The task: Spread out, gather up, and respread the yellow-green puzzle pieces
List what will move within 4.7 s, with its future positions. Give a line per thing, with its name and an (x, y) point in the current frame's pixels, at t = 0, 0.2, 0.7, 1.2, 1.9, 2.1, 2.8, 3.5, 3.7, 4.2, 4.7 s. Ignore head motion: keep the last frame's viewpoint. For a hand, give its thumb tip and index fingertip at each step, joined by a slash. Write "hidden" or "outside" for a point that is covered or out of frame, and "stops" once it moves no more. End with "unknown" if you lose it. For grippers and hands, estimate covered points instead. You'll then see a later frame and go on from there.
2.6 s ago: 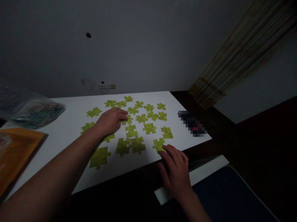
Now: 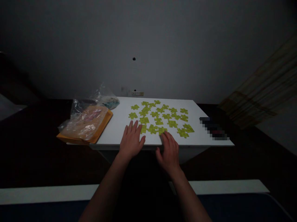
left hand: (144, 136)/(143, 126) (155, 141)/(157, 132) (158, 147)/(160, 136) (157, 149)/(160, 136) (131, 136)/(129, 125) (131, 136)/(128, 125) (129, 137)/(129, 129) (129, 135)/(126, 127) (130, 134)/(126, 126) (131, 132)/(125, 124) (131, 130)/(126, 123)

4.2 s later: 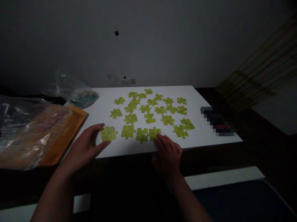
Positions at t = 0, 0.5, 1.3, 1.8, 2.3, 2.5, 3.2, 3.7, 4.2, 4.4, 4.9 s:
yellow-green puzzle piece: (168, 120) (168, 120) (166, 121) (169, 120) (176, 121) (177, 121) (177, 121) (175, 122) (171, 122) stops
left hand: (110, 140)/(103, 128) (109, 138)/(105, 127) (109, 138)/(107, 130) (108, 139)/(108, 132) (108, 140)/(108, 132) (107, 139)/(108, 132) (106, 140)/(104, 126) (105, 140)/(105, 129) (106, 140)/(108, 132) stops
right hand: (155, 152)/(154, 138) (155, 153)/(154, 139) (167, 125)/(168, 117) (168, 126)/(171, 116) (177, 121)/(180, 116) (178, 121)/(181, 116) (178, 122)/(182, 117) (177, 122)/(180, 118) (176, 122)/(174, 119) (174, 124)/(172, 120) (173, 124)/(172, 120)

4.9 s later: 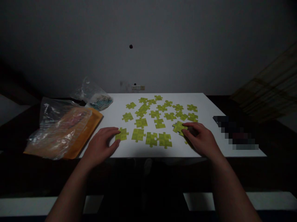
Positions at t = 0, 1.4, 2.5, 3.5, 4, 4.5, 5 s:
yellow-green puzzle piece: (180, 128) (179, 123) (177, 125) (174, 133) stops
left hand: (120, 139)/(120, 133) (119, 139)/(120, 131) (118, 139)/(119, 130) (97, 160)/(101, 163) (94, 149)/(98, 150) unknown
right hand: (184, 130)/(182, 125) (183, 128)/(185, 119) (183, 128)/(182, 123) (195, 160)/(188, 164) (197, 146)/(195, 152) (199, 153)/(199, 163) (200, 155)/(200, 168)

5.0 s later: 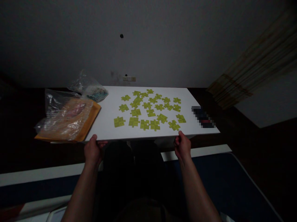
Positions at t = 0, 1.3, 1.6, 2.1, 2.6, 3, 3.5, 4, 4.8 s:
yellow-green puzzle piece: (174, 125) (174, 125) (174, 125) (174, 125) (174, 125) (174, 125) (174, 125) (174, 123) (172, 110)
left hand: (97, 135)/(99, 138) (95, 136)/(99, 141) (123, 141)/(120, 147) (129, 124)/(124, 114) (130, 127)/(125, 116) (131, 127)/(125, 115) (131, 126)/(126, 115) (133, 123)/(129, 111) (132, 125)/(132, 117)
right hand: (178, 130)/(179, 138) (179, 133)/(177, 141) (168, 136)/(167, 137) (155, 127)/(151, 125) (165, 124)/(161, 124) (161, 124)/(157, 126) (165, 134)/(161, 134) (173, 128)/(178, 123) (177, 108)/(175, 105)

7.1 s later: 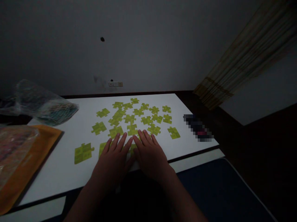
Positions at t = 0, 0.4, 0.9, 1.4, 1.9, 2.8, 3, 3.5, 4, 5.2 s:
yellow-green corner puzzle piece: (83, 153) (83, 153) (83, 153) (83, 153) (84, 152) hidden hidden (86, 152) (82, 153) (80, 164)
yellow-green edge puzzle piece: (103, 149) (103, 149) (103, 149) (103, 149) (103, 149) (117, 147) (119, 149) (124, 148) (122, 148) (130, 143)
yellow-green puzzle piece: (133, 149) (133, 149) (133, 149) (133, 149) (133, 149) (143, 145) (145, 144) (150, 144) (155, 143) (155, 143)
yellow-green puzzle piece: (147, 140) (147, 140) (147, 140) (147, 140) (147, 140) (148, 130) (150, 130) stops
left hand: (132, 155)/(133, 140) (132, 155)/(132, 139) (132, 156)/(132, 139) (126, 156)/(129, 140) (99, 156)/(97, 139) (117, 153)/(117, 140) (114, 154)/(118, 143) (97, 157)/(102, 144) (96, 157)/(95, 145) (94, 163)/(93, 146)
right hand: (136, 149)/(133, 137) (136, 149)/(134, 137) (136, 149)/(133, 137) (138, 151)/(133, 138) (160, 148)/(167, 133) (147, 142)/(146, 135) (136, 152)/(134, 142) (133, 150)/(131, 144) (119, 156)/(116, 144) (133, 143)/(132, 136)

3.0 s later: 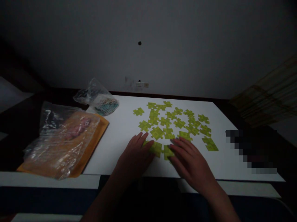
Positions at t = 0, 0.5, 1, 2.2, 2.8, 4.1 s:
yellow-green corner puzzle piece: hidden (137, 145) (134, 145) (135, 149) (135, 148) (135, 151)
yellow-green edge puzzle piece: (156, 149) (158, 149) (158, 149) (166, 146) (167, 144) (157, 150)
yellow-green puzzle piece: (185, 152) (189, 153) (192, 153) stops
left hand: (149, 153)/(152, 143) (134, 150)/(139, 140) (133, 150)/(133, 139) (133, 155)/(133, 140) (133, 154)/(133, 139) (133, 157)/(135, 143)
right hand: (173, 156)/(169, 146) (169, 154)/(166, 147) (155, 156)/(153, 143) (171, 147)/(168, 139) (172, 147)/(171, 136) (171, 154)/(165, 141)

